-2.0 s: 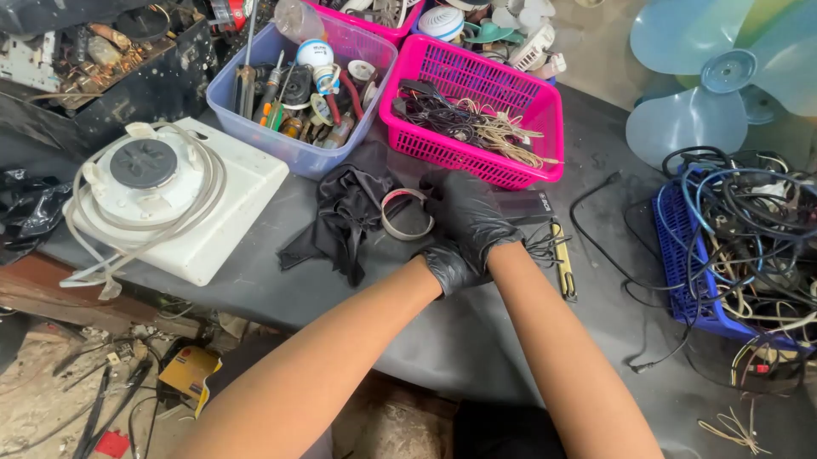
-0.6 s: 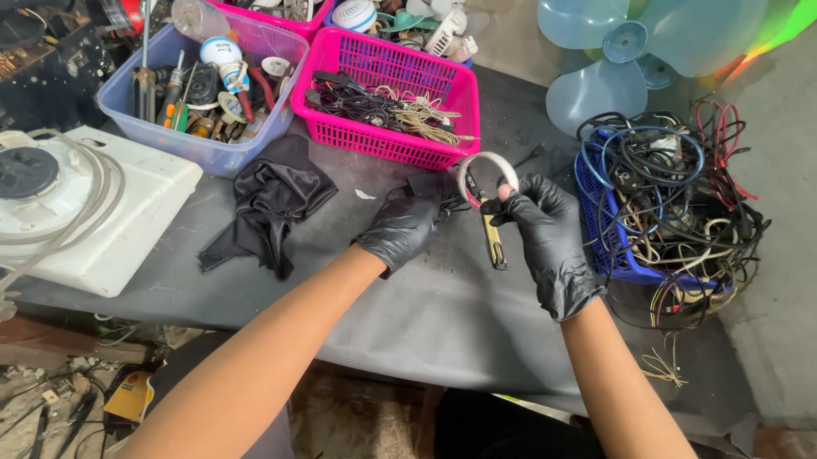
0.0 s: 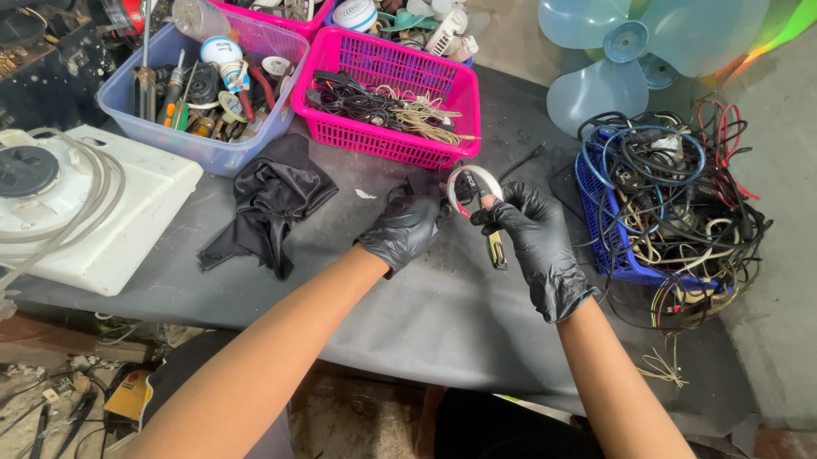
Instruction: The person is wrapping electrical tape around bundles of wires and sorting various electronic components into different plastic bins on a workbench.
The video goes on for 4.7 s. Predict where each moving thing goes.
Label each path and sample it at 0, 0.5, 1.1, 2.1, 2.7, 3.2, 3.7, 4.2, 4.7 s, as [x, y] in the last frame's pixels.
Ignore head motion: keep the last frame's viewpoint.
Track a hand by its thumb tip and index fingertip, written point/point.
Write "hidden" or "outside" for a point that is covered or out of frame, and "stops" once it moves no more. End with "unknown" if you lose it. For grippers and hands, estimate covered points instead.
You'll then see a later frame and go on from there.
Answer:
roll of clear tape: [475, 193] [474, 198] [473, 198] [474, 202] [484, 201] [485, 204] [479, 201] [485, 193] [524, 162]
left hand: [443, 222]/[440, 181] [451, 203]/[434, 165] [439, 217]/[438, 162] [445, 207]/[449, 170] [459, 202]/[463, 184] [476, 214]/[473, 194] [473, 196]/[466, 200] [466, 198]/[464, 180] [457, 208]/[446, 166]
right hand: [481, 198]/[486, 209] [478, 201]/[482, 213] [478, 201]/[482, 213] [478, 203]/[483, 216] [490, 198]/[497, 215] [490, 194]/[491, 211] [477, 193]/[480, 210] [494, 179]/[488, 194] [536, 158]/[523, 187]

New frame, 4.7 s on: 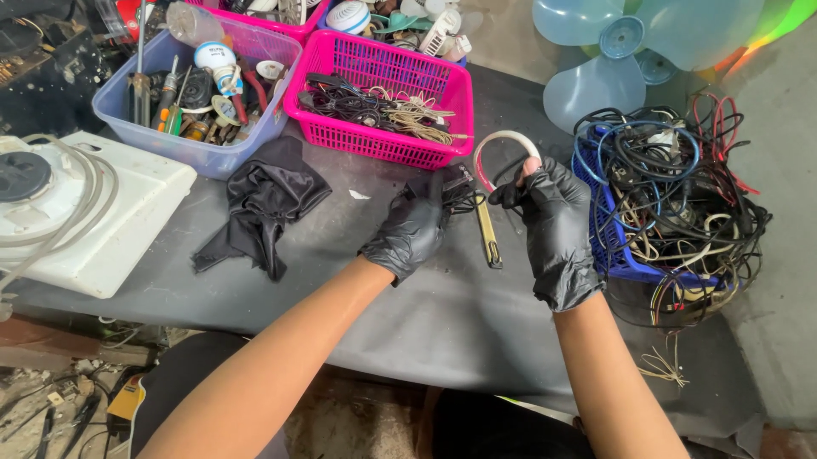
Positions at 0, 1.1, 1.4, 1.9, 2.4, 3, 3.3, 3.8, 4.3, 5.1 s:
roll of clear tape: [507, 162] [501, 204] [461, 250] stops
bundled black adapter cable: [457, 198] [454, 194] [458, 191] [463, 183] [444, 181] [449, 179] [453, 183] [459, 189] [460, 186] [467, 195]
left hand: [452, 210]/[440, 168] [444, 208]/[432, 161] [446, 216]/[443, 170] [449, 220]/[450, 164] [441, 195]/[426, 157] [455, 176]/[451, 159] [455, 180]/[456, 168] [453, 181]/[458, 172] [455, 180]/[466, 173] [472, 191]/[486, 178]
right hand: [526, 158]/[514, 188] [522, 199]/[512, 193] [521, 198]/[512, 189] [444, 189]/[447, 187] [471, 200]/[473, 201] [455, 212]/[457, 214] [444, 212]/[446, 212] [445, 203]/[446, 198] [462, 201]/[460, 199] [472, 183]/[467, 187]

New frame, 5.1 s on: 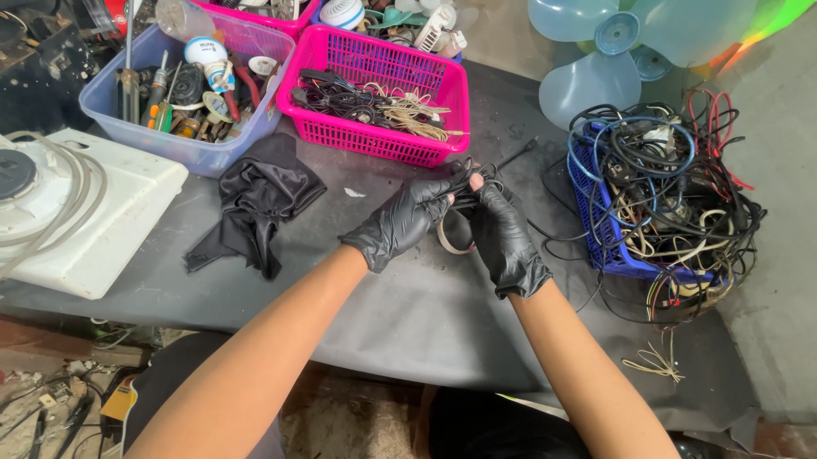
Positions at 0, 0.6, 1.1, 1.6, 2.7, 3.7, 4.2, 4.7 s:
bundled black adapter cable: [465, 187] [457, 171] [458, 172] [457, 173] [470, 188] [465, 192] [458, 191] [458, 191]
left hand: [470, 183]/[484, 171] [454, 170]/[464, 166] [445, 173]/[457, 179] [447, 177]/[457, 178] [460, 190]/[466, 164] [468, 202]/[465, 186] [459, 201]/[449, 188] [454, 198]/[443, 191]
right hand: [470, 176]/[465, 180] [454, 201]/[458, 190] [444, 206]/[445, 197] [448, 211]/[452, 194] [464, 169]/[473, 161] [473, 172]/[493, 144] [471, 200]/[467, 184] [463, 210]/[469, 177]

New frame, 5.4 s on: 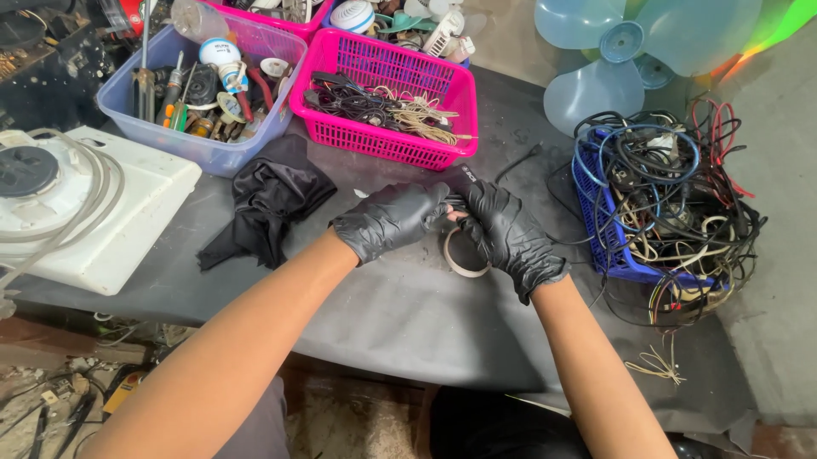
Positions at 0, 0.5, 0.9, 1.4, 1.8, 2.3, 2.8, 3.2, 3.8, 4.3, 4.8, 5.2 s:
bundled black adapter cable: [460, 201] [457, 203] [456, 201] [448, 176] [455, 177] [463, 188] [468, 186] [475, 190] [475, 189] [476, 184] stops
left hand: [444, 208]/[438, 208] [454, 203]/[451, 202] [435, 211]/[431, 208] [423, 191]/[417, 186] [435, 198]/[429, 189] [446, 201]/[437, 196] [456, 201]/[448, 191] [463, 207]/[467, 181] [464, 199]/[460, 179] [463, 202]/[458, 178] [466, 203]/[463, 172] [466, 200]/[463, 170]
right hand: [453, 220]/[447, 180] [463, 214]/[464, 192] [455, 210]/[482, 178] [447, 249]/[458, 216] [456, 252]/[452, 227] [437, 242]/[441, 221] [460, 204]/[461, 207] [460, 207]/[463, 200] [456, 203]/[463, 206] [464, 204]/[464, 203] [465, 208]/[467, 204] [453, 239]/[482, 195]

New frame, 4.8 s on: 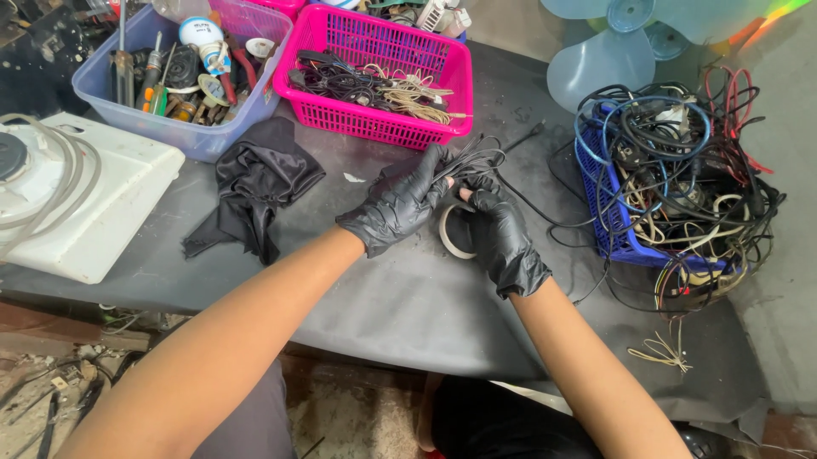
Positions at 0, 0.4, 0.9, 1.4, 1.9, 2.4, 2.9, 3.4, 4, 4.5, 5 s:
roll of clear tape: [461, 229] [456, 226] [466, 225] [496, 194] [494, 149] [464, 160] [435, 180] [459, 181] [471, 164] [484, 163] [462, 167]
bundled black adapter cable: [466, 164] [463, 159] [458, 156] [464, 191] [481, 206] [477, 176] [443, 132] [454, 167] [473, 195] [476, 204] [470, 158]
left hand: [455, 184]/[452, 152] [455, 180]/[451, 150] [446, 174]/[443, 142] [465, 198]/[466, 172] [469, 198]/[468, 196] [457, 179]/[459, 175] [433, 152]/[434, 131] [445, 176]/[452, 161] [453, 187]/[458, 183] [457, 197]/[464, 198] [446, 171]/[452, 157]
right hand: [455, 190]/[458, 186] [443, 222]/[474, 176] [459, 218]/[458, 208] [495, 179]/[490, 181] [489, 165]/[480, 123] [455, 171]/[460, 161] [443, 204]/[445, 201] [490, 188]/[481, 169] [483, 190]/[481, 145] [505, 173]/[496, 166] [456, 191]/[460, 177]

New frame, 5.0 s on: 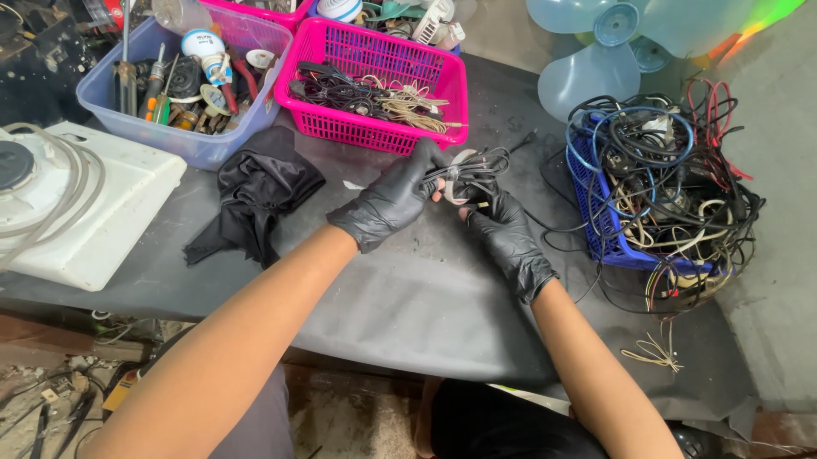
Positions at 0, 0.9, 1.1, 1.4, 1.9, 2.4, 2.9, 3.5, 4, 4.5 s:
roll of clear tape: [461, 177] [435, 192] [428, 194] [432, 192] [448, 196] [441, 203] [436, 202] [438, 193] [441, 191] [450, 194]
bundled black adapter cable: [466, 168] [441, 151] [444, 158] [447, 159] [457, 166] [450, 159] [450, 151] [457, 156] [461, 151] [450, 150]
left hand: [443, 181]/[448, 167] [426, 166]/[436, 150] [433, 166]/[446, 153] [430, 170]/[437, 163] [439, 177]/[444, 168] [436, 177]/[438, 156] [438, 165]/[449, 147] [439, 161]/[449, 151] [449, 163]/[455, 154] [436, 168]/[439, 158]
right hand: [452, 200]/[456, 187] [424, 217]/[424, 211] [428, 224]/[423, 206] [477, 210]/[483, 189] [445, 204]/[450, 203] [425, 224]/[425, 230] [466, 200]/[461, 207] [481, 219]/[486, 198] [472, 203]/[476, 198] [436, 186]/[446, 188]

